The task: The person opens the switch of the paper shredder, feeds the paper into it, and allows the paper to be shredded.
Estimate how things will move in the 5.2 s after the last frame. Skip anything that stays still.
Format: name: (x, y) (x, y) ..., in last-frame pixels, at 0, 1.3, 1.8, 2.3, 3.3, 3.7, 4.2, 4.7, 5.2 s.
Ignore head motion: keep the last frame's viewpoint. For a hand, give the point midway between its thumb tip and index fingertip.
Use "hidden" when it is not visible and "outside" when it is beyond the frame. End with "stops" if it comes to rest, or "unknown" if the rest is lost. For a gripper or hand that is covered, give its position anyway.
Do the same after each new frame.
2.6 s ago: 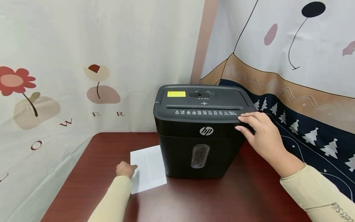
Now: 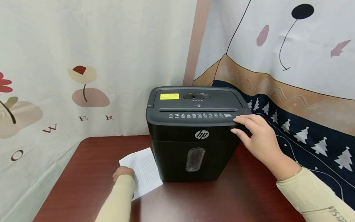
white printed sheet of paper: (142, 172) hidden hidden (129, 174) (122, 163) (117, 154) (112, 147) (117, 141) hidden
right hand: (230, 126) (230, 127) (230, 127) (230, 127) (233, 126) (233, 123) (229, 121) (226, 118) unknown

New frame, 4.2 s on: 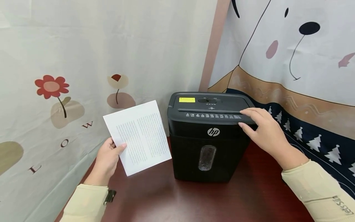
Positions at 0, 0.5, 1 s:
white printed sheet of paper: (139, 137) (144, 130) hidden
left hand: (118, 140) (124, 131) unknown

